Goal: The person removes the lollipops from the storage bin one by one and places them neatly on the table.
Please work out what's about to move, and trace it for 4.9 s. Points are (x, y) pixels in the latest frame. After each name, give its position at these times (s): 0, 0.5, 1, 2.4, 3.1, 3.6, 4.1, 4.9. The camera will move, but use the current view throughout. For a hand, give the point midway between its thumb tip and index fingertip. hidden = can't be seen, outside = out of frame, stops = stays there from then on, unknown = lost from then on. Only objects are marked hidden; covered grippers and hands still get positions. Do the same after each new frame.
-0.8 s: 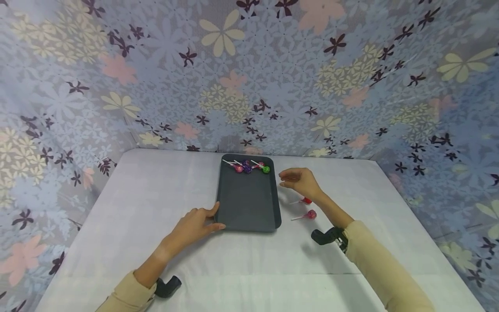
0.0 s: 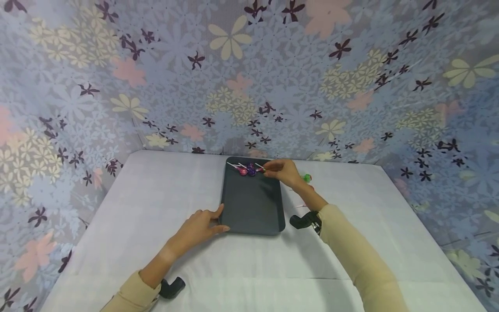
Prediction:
purple lollipop: (251, 172) (251, 172) (250, 169) (247, 175) (248, 175) (249, 173) (252, 171) (262, 174)
right hand: (271, 170) (263, 166) (259, 168) (254, 175) (256, 175) (256, 173) (259, 172) (269, 175)

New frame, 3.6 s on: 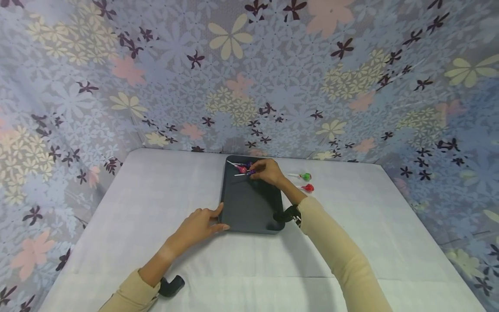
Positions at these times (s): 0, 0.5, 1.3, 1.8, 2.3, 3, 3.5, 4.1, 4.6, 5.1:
purple lollipop: (249, 173) (253, 172) (262, 175) (271, 186) (284, 194) (302, 205) (307, 216) (311, 223) (315, 229) (317, 234)
right hand: (256, 173) (259, 173) (269, 176) (278, 187) (290, 194) (307, 205) (313, 216) (317, 223) (320, 228) (322, 233)

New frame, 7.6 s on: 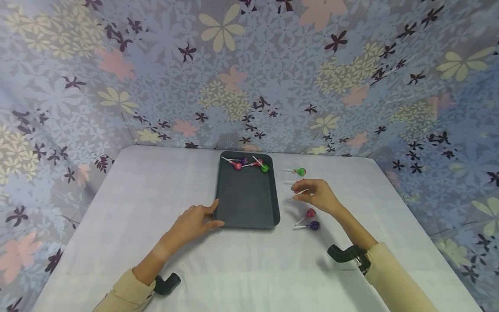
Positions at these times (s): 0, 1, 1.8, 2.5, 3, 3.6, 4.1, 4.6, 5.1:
right hand: (299, 192) (261, 168) (248, 163) (245, 162) (244, 165) (244, 168) (245, 170) stops

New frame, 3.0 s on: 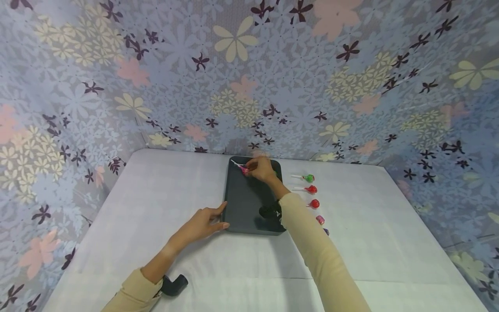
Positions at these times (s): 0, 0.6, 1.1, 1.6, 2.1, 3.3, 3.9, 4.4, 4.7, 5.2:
pink lollipop: (245, 171) (244, 173) (245, 176) (248, 175) (249, 174) (260, 187) (270, 197) (280, 205) (286, 212) (304, 224)
right hand: (252, 170) (252, 173) (253, 176) (256, 176) (257, 175) (267, 188) (277, 197) (287, 205) (293, 212) (310, 225)

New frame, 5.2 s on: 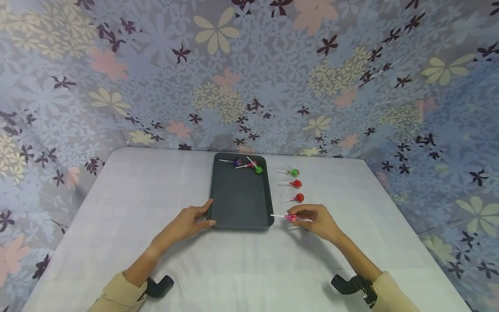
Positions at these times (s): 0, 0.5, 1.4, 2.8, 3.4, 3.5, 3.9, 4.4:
pink lollipop: (290, 218) (302, 231) (310, 242) stops
right hand: (296, 218) (307, 231) (315, 242) (299, 202) (269, 176) (266, 174) (262, 167) (263, 161)

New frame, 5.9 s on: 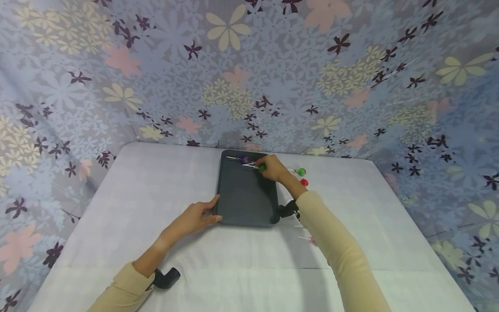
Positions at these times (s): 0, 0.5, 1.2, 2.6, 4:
green lollipop: (260, 167) (259, 165) (273, 163) (316, 173) (325, 180)
right hand: (264, 167) (263, 166) (278, 164) (320, 172) (330, 179)

